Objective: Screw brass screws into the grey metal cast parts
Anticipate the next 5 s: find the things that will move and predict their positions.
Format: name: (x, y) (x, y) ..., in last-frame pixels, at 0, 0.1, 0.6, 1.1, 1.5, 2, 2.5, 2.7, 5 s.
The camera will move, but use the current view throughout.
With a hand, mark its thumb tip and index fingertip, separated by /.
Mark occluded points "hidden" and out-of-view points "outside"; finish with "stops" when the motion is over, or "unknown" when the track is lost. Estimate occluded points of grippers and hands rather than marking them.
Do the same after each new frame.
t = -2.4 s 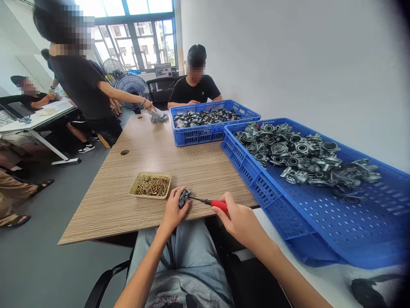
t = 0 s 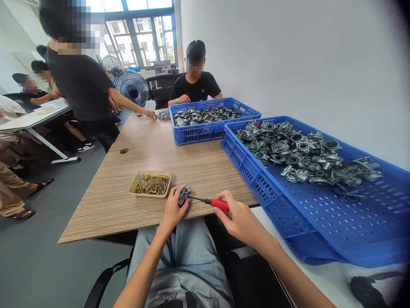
red-handled screwdriver: (213, 203) (213, 203) (214, 202) (215, 200) (218, 197) (224, 192) (211, 202) (204, 207) hidden
left hand: (188, 199)/(187, 185) (188, 199)/(187, 185) (187, 199)/(187, 185) (188, 199)/(187, 186) (189, 199)/(187, 186) (188, 198)/(184, 188) (183, 196)/(181, 182) (183, 196)/(180, 181) (185, 199)/(191, 201)
right hand: (216, 207)/(218, 204) (217, 207)/(217, 204) (216, 205)/(218, 204) (218, 202)/(222, 202) (222, 197)/(226, 199) (225, 189)/(229, 194) (215, 197)/(216, 205) (206, 210)/(206, 216) unknown

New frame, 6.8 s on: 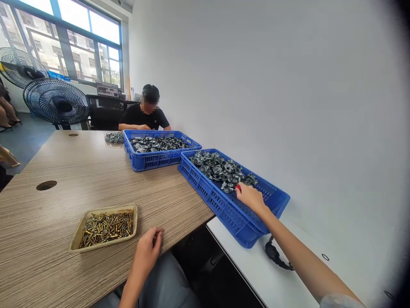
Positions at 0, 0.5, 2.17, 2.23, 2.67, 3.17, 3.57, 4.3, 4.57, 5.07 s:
red-handled screwdriver: (238, 188) (236, 187) (238, 197) (237, 198) (235, 194) (232, 192) (224, 186) (183, 237) (184, 239) (188, 238)
grey metal cast part: hidden hidden hidden hidden hidden (219, 176) (216, 173) (157, 222) (159, 222) (161, 223)
left hand: (161, 233)/(164, 233) (161, 233)/(164, 234) (162, 233)/(164, 234) (162, 233)/(164, 234) (161, 233)/(164, 233) (161, 233)/(164, 234) (161, 232)/(164, 234) (159, 234)/(150, 218) (158, 234)/(154, 222) (156, 233)/(158, 229)
right hand: (238, 189)/(239, 190) (236, 187)/(237, 188) (232, 199)/(236, 199) (232, 199)/(236, 200) (231, 197)/(238, 197) (228, 191)/(232, 192) (221, 188)/(221, 190) (184, 244)/(183, 248) (185, 244)/(184, 248) (189, 242)/(186, 248)

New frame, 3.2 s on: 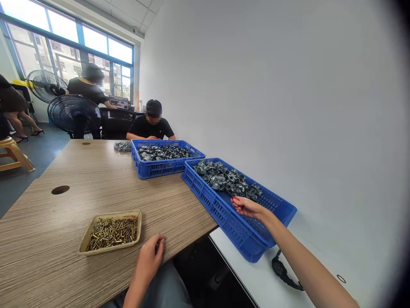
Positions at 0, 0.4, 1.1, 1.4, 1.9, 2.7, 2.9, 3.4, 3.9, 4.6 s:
red-handled screwdriver: (234, 201) (226, 195) (185, 246) (186, 248) (190, 247) (199, 235) (199, 233) stops
grey metal cast part: (221, 185) (218, 182) (160, 229) (162, 229) stops
left hand: (164, 240)/(166, 241) (164, 240)/(166, 241) (162, 241)/(154, 224) (160, 241)/(157, 229) (159, 240)/(161, 236) (160, 225)/(159, 230) (163, 221)/(161, 226) (136, 223)/(136, 225) (95, 238)/(102, 235) (99, 236)/(104, 233)
right hand: (230, 200)/(235, 201) (223, 197)/(223, 199) (185, 253)/(185, 257) (187, 253)/(186, 258) (191, 250)/(188, 257) (200, 233)/(198, 245) (200, 231)/(198, 242) stops

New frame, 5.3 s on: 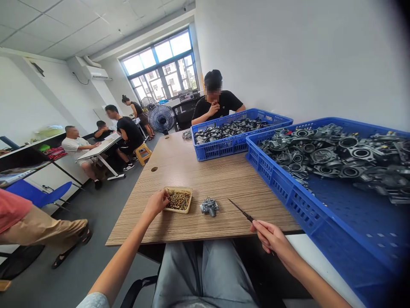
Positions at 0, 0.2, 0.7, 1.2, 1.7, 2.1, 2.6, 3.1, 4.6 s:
left hand: (165, 199)/(168, 197) (165, 199)/(168, 198) (167, 200)/(170, 199) (172, 205)/(175, 206) (183, 228)/(187, 229) (183, 224)/(186, 226) (185, 221)/(187, 222) (208, 213)/(210, 213) (215, 209)/(214, 207)

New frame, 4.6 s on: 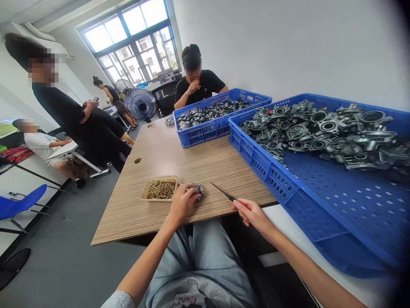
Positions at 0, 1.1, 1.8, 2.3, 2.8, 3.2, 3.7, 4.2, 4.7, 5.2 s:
red-handled screwdriver: (233, 200) (229, 202) (221, 194) (220, 199) (218, 202) (222, 204) (221, 203) (221, 203) (224, 197) (228, 196)
grey metal cast part: (198, 191) (193, 197) (193, 196) (193, 196) (193, 197) (191, 199) (191, 198) (191, 198) (189, 198) (190, 194)
left hand: (199, 194)/(199, 192) (197, 198)/(195, 187) (196, 199)/(194, 186) (195, 199)/(194, 186) (196, 199)/(194, 185) (198, 204)/(187, 181) (199, 205)/(193, 192) (199, 204)/(191, 189) (196, 204)/(189, 189) (195, 197)/(191, 187)
right hand: (233, 201)/(234, 210) (228, 203)/(231, 210) (223, 198)/(219, 192) (223, 202)/(218, 197) (221, 205)/(216, 198) (225, 208)/(222, 200) (225, 208)/(222, 201) (223, 205)/(227, 206) (225, 198)/(229, 200) (228, 196)/(230, 198)

